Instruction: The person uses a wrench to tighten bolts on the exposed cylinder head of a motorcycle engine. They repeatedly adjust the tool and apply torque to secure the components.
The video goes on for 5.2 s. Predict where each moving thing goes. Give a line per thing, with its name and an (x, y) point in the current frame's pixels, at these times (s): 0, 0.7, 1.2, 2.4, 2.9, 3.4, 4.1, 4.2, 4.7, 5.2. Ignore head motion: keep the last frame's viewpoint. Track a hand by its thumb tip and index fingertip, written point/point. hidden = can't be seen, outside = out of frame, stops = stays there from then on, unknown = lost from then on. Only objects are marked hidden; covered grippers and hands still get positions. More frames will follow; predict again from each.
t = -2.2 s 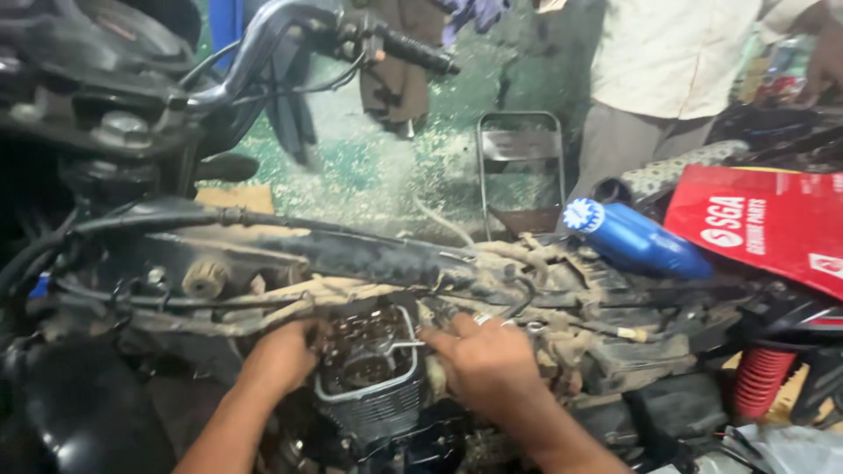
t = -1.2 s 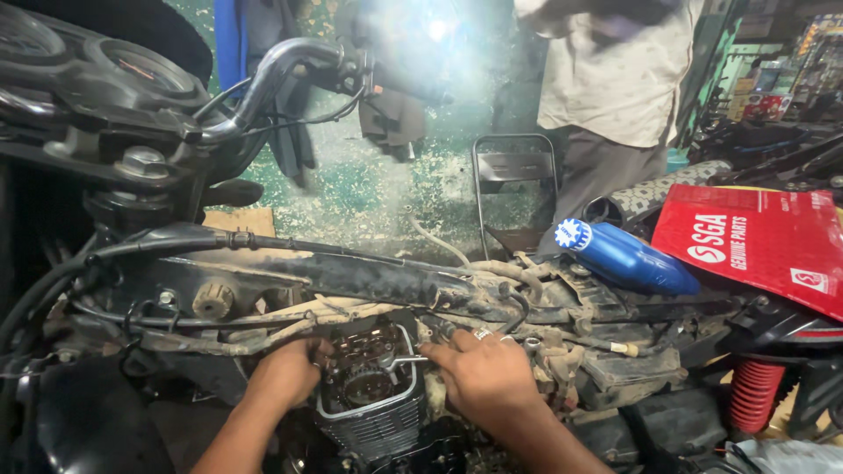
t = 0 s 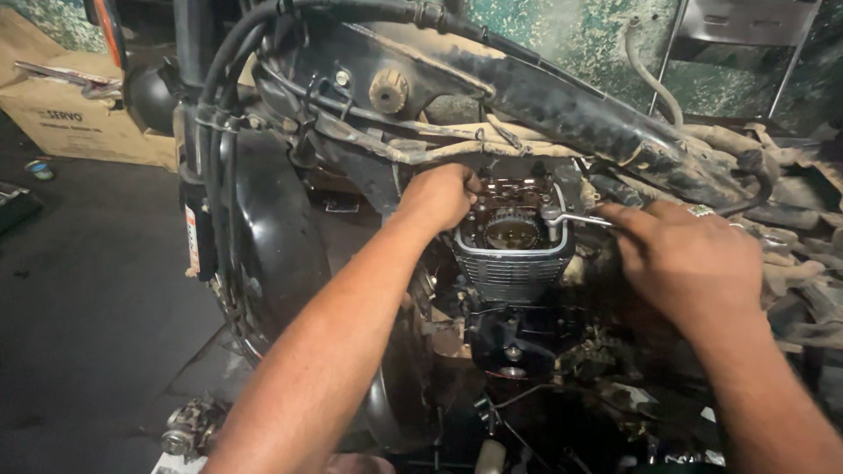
silver offset ring wrench: (595, 221) (597, 221) (597, 222) (593, 232) (583, 231) (586, 231) (587, 230) (587, 230) (589, 231) (629, 233)
left hand: (474, 198)/(476, 187) (462, 195)/(453, 184) (475, 197)/(463, 191) (463, 199)/(469, 193) (441, 213)/(460, 189) (447, 208)/(461, 191) (453, 211)/(468, 191) (453, 212)/(467, 192) stops
right hand: (622, 235)/(609, 210) (620, 234)/(611, 207) (620, 235)/(611, 207) (620, 238)/(633, 248) (602, 245)/(592, 222) (603, 243)/(597, 221) (607, 242)/(599, 220) (607, 241)/(599, 220) (611, 246)/(601, 218) (648, 248)/(643, 229)

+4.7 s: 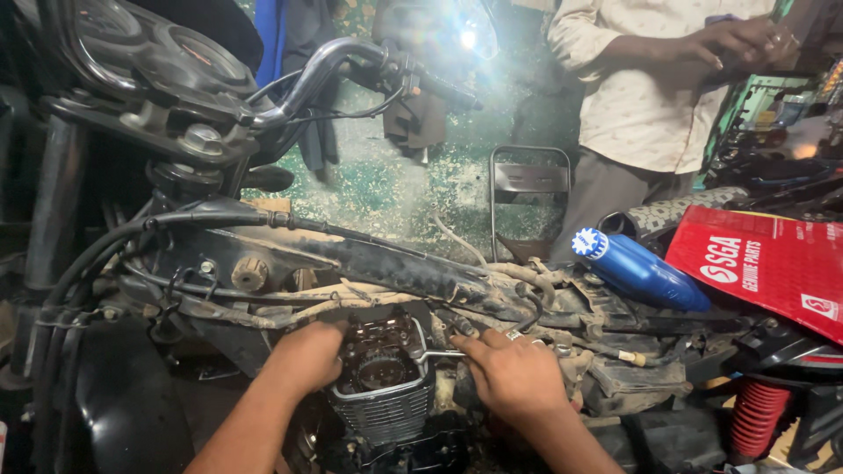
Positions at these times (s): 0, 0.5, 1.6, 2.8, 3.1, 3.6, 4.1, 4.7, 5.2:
silver offset ring wrench: (450, 353) (479, 349) (426, 381) (540, 318) (602, 295) (604, 302) (603, 295) (600, 300) (594, 300)
right hand: (470, 362)/(457, 339) (495, 359)/(488, 343) (441, 387)/(439, 375) (556, 330)/(559, 316) (616, 308)/(618, 292) (617, 319)/(619, 303) (616, 313)/(621, 299) (616, 317)/(622, 305) (612, 320)/(618, 303)

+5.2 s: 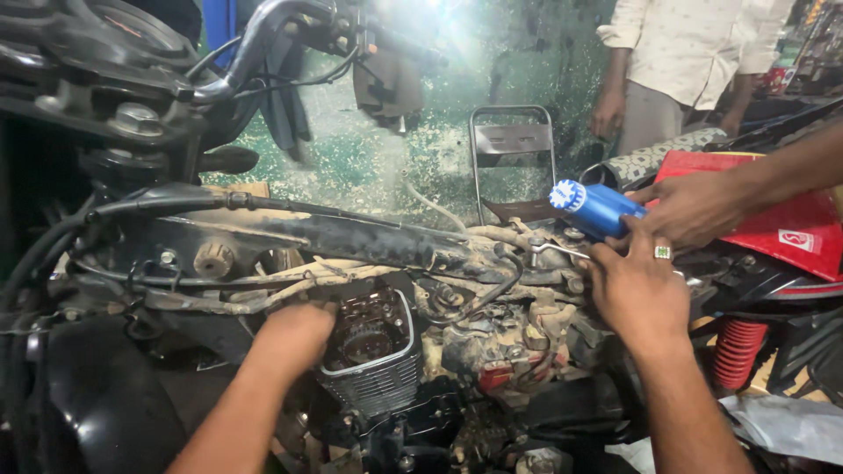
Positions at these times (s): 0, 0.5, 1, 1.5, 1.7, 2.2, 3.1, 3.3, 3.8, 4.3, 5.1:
silver offset ring wrench: (573, 253) (574, 255) (542, 261) (514, 295) (510, 312) (478, 325) (459, 309) (458, 312) (419, 333) (437, 323) (429, 324)
right hand: (590, 270)/(596, 254) (591, 271)/(599, 257) (555, 276)/(561, 262) (529, 304)/(525, 287) (531, 323)/(521, 302) (500, 334)/(491, 314) (476, 317)/(470, 302) (475, 320)/(471, 304) (432, 339)/(433, 327) (453, 330)/(451, 316) (448, 331)/(447, 318)

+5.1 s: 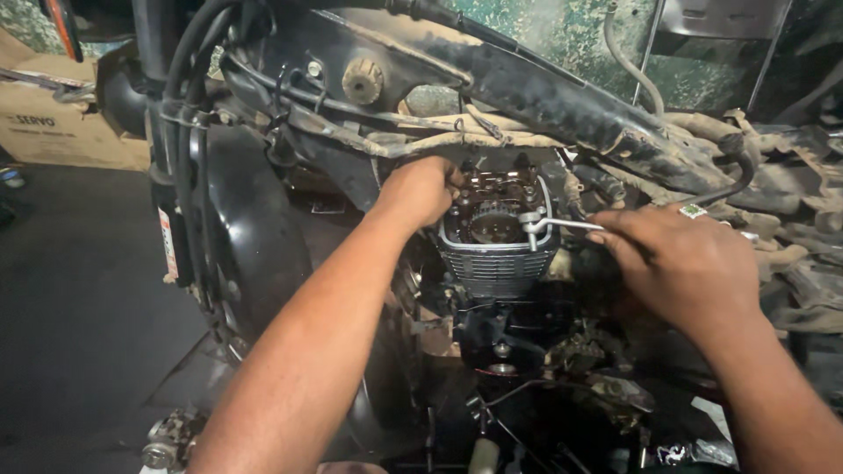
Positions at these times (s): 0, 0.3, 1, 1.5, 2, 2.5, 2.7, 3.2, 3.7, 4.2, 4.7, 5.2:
left hand: (453, 193)/(457, 182) (454, 194)/(456, 182) (448, 193)/(460, 172) (451, 190)/(457, 177) (451, 192)/(457, 179) (451, 190)/(457, 179) (452, 192)/(456, 180) (452, 190)/(455, 178) (452, 190)/(455, 177) (448, 187)/(443, 168) (452, 188)/(459, 177) (453, 190)/(456, 179)
right hand: (602, 239)/(605, 224) (591, 241)/(597, 223) (591, 238)/(591, 219) (591, 234)/(596, 216) (593, 236)/(599, 219) (597, 234)/(601, 217) (607, 236)/(608, 216) (609, 235)/(616, 216) (610, 233)/(619, 214) (619, 232)/(620, 209) (611, 239)/(614, 219) (612, 237)/(617, 216)

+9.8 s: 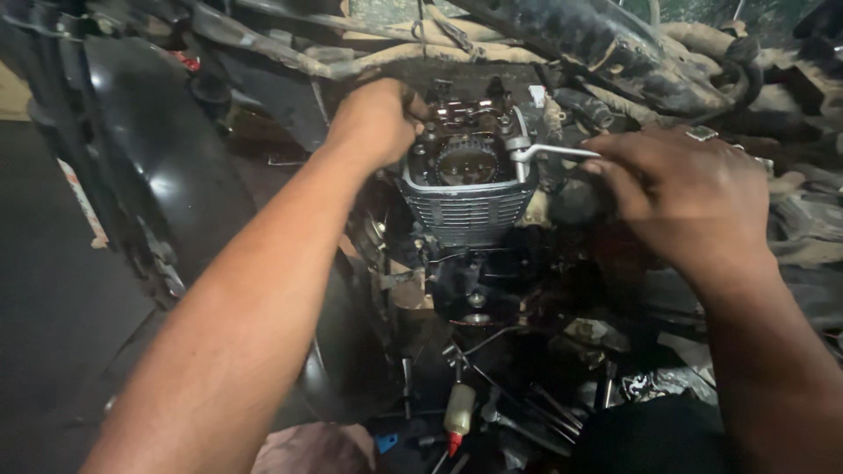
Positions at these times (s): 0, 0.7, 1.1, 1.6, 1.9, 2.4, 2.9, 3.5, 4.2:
left hand: (418, 128)/(421, 115) (418, 127)/(425, 117) (414, 129)/(403, 110) (415, 131)/(411, 116) (419, 129)/(407, 120) (408, 133)/(399, 117) (412, 127)/(396, 115) (408, 130)/(394, 116) (410, 129)/(423, 111)
right hand: (599, 163)/(606, 147) (600, 166)/(611, 145) (590, 168)/(596, 147) (590, 173)/(596, 155) (591, 174)/(596, 154) (593, 175)/(597, 155) (591, 176)/(596, 155) (590, 170)/(596, 152) (583, 175)/(591, 156)

